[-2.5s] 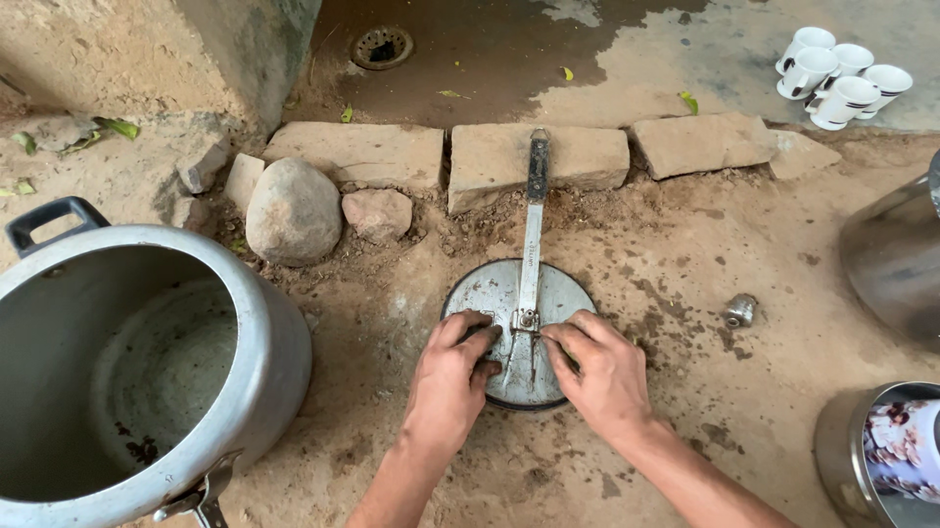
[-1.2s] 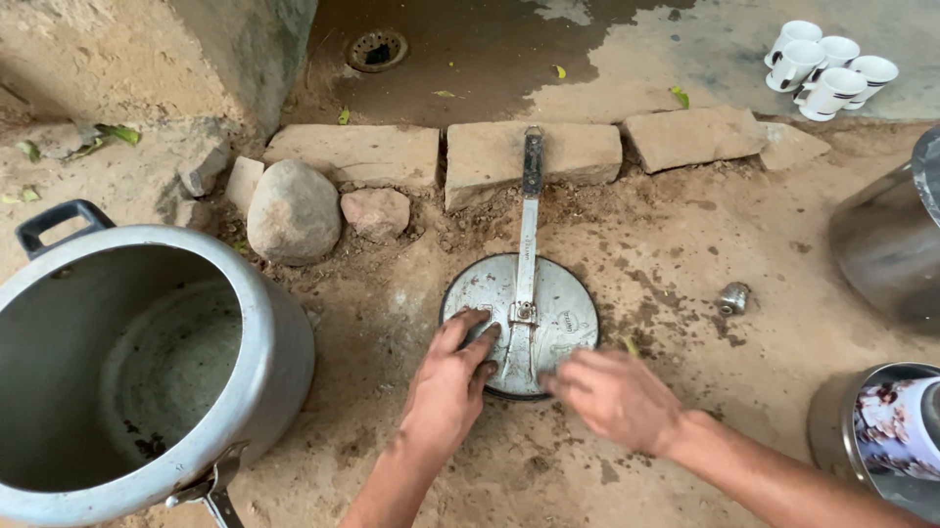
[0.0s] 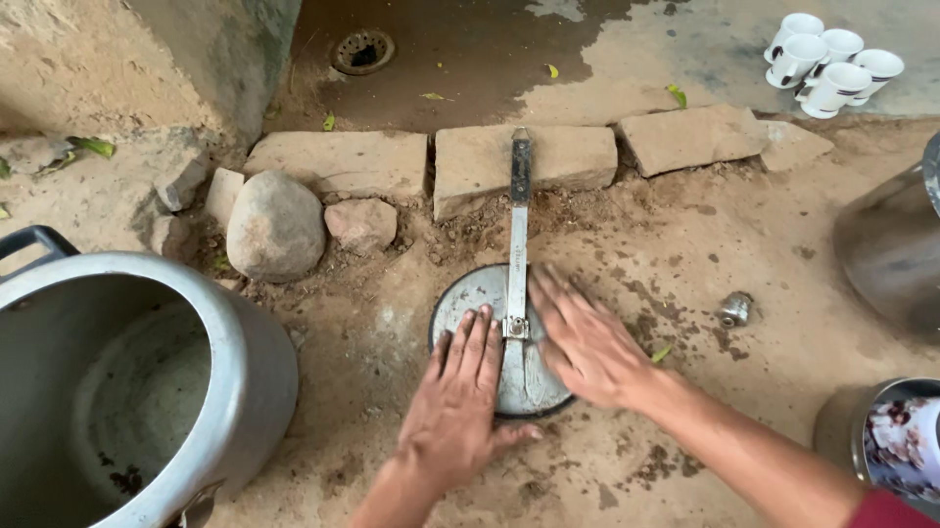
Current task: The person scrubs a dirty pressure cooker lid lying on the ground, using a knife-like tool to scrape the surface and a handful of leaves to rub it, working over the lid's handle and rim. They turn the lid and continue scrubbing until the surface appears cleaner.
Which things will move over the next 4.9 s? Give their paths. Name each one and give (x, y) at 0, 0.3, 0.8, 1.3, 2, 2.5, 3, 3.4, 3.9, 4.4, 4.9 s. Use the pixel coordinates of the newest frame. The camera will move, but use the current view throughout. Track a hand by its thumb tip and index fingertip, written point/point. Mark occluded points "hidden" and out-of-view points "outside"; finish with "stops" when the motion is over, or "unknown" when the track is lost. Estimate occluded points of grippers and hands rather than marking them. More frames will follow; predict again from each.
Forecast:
round metal pressure cooker lid with long black-tipped handle: (510, 340) (509, 349) (513, 358) (511, 365) (513, 361) (510, 310) (510, 308) (505, 302) (499, 303) (501, 307) (511, 304)
left hand: (551, 432)/(492, 315) (521, 395)/(495, 271) (533, 413)/(496, 284) (519, 471)/(482, 318) (520, 460)/(485, 318) (510, 392)/(473, 290) (575, 382)/(499, 287) (560, 363)/(488, 272) (525, 376)/(475, 269) (512, 355)/(489, 267) (512, 331)/(491, 264)
right hand: (536, 342)/(533, 276) (554, 380)/(535, 306) (531, 365)/(536, 288) (551, 458)/(533, 380) (593, 325)/(551, 294) (582, 288)/(565, 263) (570, 298)/(573, 273) (573, 306)/(573, 280) (532, 333)/(536, 269) (537, 332)/(512, 320) (510, 294)/(501, 282)

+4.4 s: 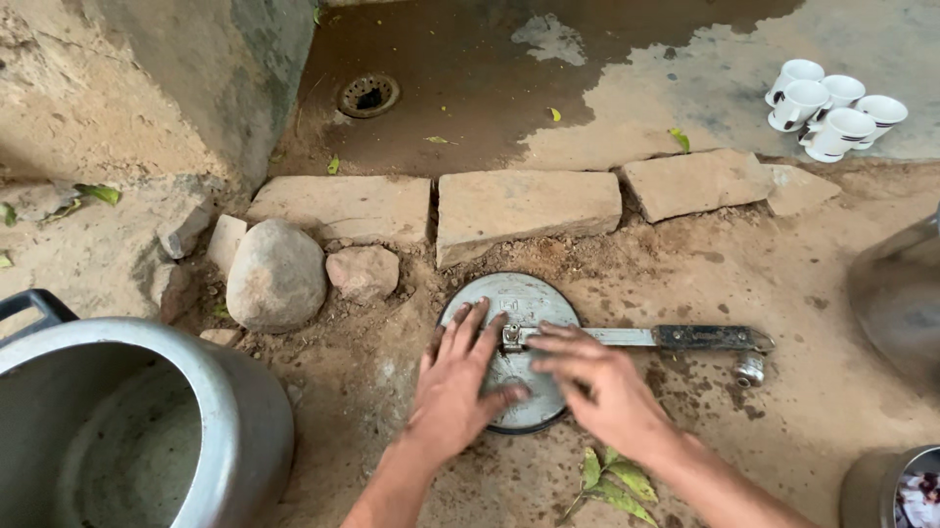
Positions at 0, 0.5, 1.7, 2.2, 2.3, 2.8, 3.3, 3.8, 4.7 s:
left hand: (523, 402)/(498, 308) (523, 376)/(500, 305) (531, 400)/(470, 316) (534, 430)/(493, 349) (535, 436)/(500, 350) (535, 451)/(484, 358) (503, 453)/(464, 324) (471, 427)/(459, 319) (483, 431)/(457, 325)
right hand: (549, 377)/(522, 365) (519, 337)/(510, 324) (582, 354)/(620, 298) (542, 397)/(528, 338) (541, 397)/(523, 340) (562, 403)/(552, 348) (525, 453)/(519, 378) (569, 416)/(538, 415) (654, 355)/(664, 351)

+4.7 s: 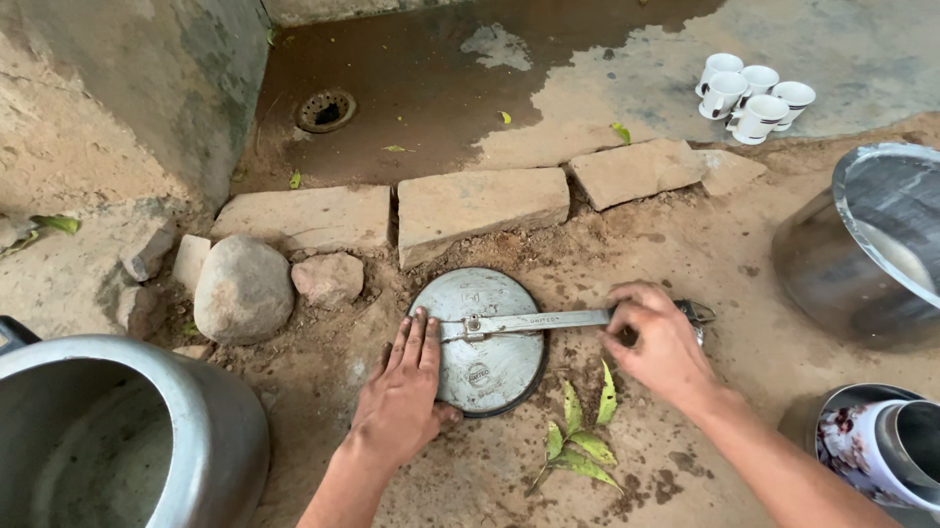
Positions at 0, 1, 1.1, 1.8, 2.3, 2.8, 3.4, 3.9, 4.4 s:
round metal pressure cooker lid with long black-tipped handle: (474, 339) (477, 344) (477, 346) (463, 338) (467, 338) (466, 343) (508, 364) (507, 357) (502, 359)
left hand: (452, 416)/(422, 319) (452, 416)/(422, 323) (442, 413)/(421, 320) (384, 344)/(365, 338) (403, 355)/(368, 334) (406, 387)/(372, 345) (427, 331)/(426, 333) (427, 339)/(426, 328) (437, 313)/(434, 315)
right hand: (607, 334)/(616, 330) (587, 334)/(580, 312) (590, 334)/(580, 311) (553, 388)/(547, 395) (488, 426)/(454, 392) (513, 304)/(527, 294) (462, 284)/(450, 293) (573, 334)/(571, 301) (545, 300)/(521, 264)

